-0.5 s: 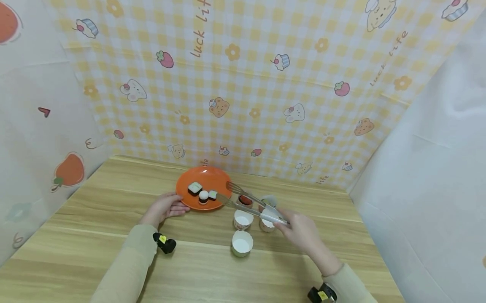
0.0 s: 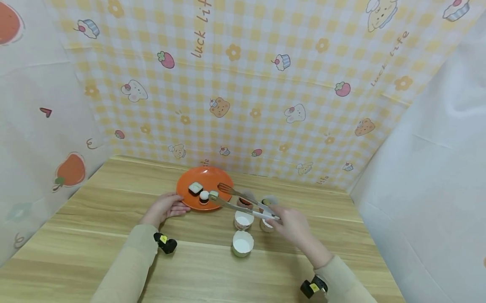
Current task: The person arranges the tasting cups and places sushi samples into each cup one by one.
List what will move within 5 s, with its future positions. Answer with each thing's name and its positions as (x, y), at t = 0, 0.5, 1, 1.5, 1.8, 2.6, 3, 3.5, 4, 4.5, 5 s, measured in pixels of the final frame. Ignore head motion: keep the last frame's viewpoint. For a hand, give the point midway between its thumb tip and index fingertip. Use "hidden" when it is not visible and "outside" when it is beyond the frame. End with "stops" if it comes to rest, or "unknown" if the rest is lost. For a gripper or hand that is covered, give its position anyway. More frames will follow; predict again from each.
metal tongs with white grips: (246, 205) (239, 204) (236, 205) (235, 206) (235, 207) (235, 207) (235, 206) (239, 206) (243, 208) (251, 209) (258, 212)
round sushi with white domed top: (204, 197) (204, 197) (204, 197) (204, 197) (204, 196) (205, 196) (206, 195) (209, 194) (212, 195) (220, 194) (225, 195)
right hand: (264, 215) (257, 213) (254, 214) (252, 216) (251, 216) (252, 216) (253, 216) (255, 216) (258, 218) (269, 220) (275, 222)

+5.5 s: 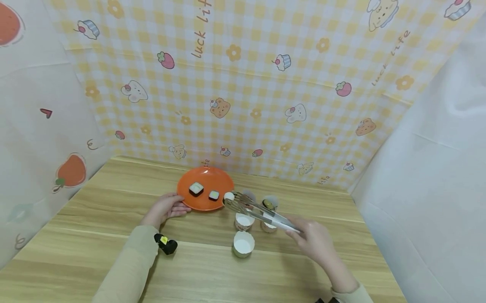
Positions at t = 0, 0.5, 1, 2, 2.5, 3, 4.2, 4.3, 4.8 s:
metal tongs with white grips: (265, 215) (274, 219) (279, 223) (282, 226) (280, 225) (278, 227) (272, 221) (271, 220) (267, 214)
round sushi with white domed top: (229, 199) (236, 201) (241, 207) (246, 212) (245, 217) stops
right hand: (283, 226) (294, 229) (301, 235) (305, 239) (303, 239) (301, 241) (291, 235) (290, 233) (286, 227)

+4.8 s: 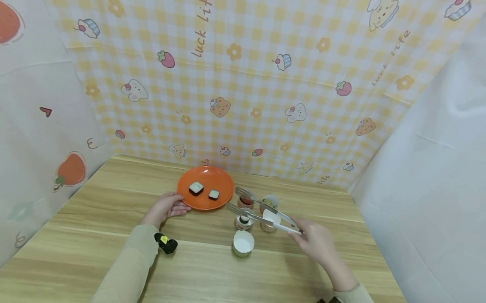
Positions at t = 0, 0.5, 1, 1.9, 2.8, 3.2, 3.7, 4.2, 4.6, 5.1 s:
metal tongs with white grips: (267, 214) (262, 209) (257, 206) (248, 201) (242, 201) stops
right hand: (286, 226) (281, 221) (276, 216) (266, 210) (259, 211) stops

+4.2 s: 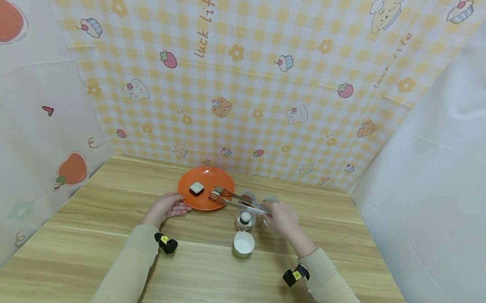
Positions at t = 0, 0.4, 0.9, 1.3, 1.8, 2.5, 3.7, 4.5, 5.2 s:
metal tongs with white grips: (241, 201) (241, 202) (242, 201) (244, 202) (248, 202) (256, 203) (277, 207) (290, 212) (304, 220)
small square sushi roll: (215, 195) (215, 195) (215, 195) (216, 194) (218, 194) (225, 193) (243, 192) (254, 197) (267, 204)
right hand: (257, 213) (257, 213) (259, 213) (262, 212) (267, 213) (277, 214) (299, 219) (312, 227) (327, 234)

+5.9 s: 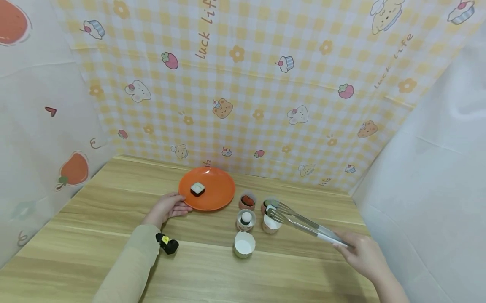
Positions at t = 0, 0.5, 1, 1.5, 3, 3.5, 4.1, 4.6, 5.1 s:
metal tongs with white grips: (308, 226) (310, 230) (310, 231) (309, 232) (303, 228) (300, 225) (292, 221) (286, 217) (281, 213)
small square sushi roll: (271, 211) (272, 216) (272, 219) (272, 220) (273, 225) stops
right hand: (333, 241) (333, 245) (333, 247) (333, 249) (324, 243) (321, 241) (312, 236) (307, 231) (301, 227)

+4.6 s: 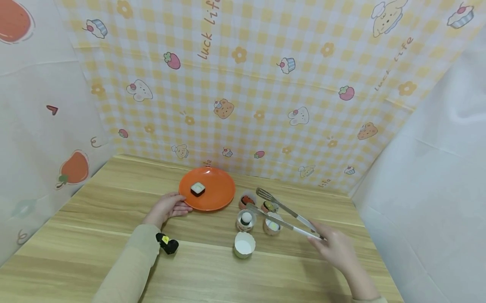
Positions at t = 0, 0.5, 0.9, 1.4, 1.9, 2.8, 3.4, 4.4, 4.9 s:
metal tongs with white grips: (286, 217) (281, 214) (274, 210) (268, 207) (261, 203) (248, 199) (240, 198) (226, 196) (224, 196)
right hand: (307, 232) (301, 227) (294, 224) (287, 220) (280, 215) (264, 210) (256, 210) (242, 208) (238, 207)

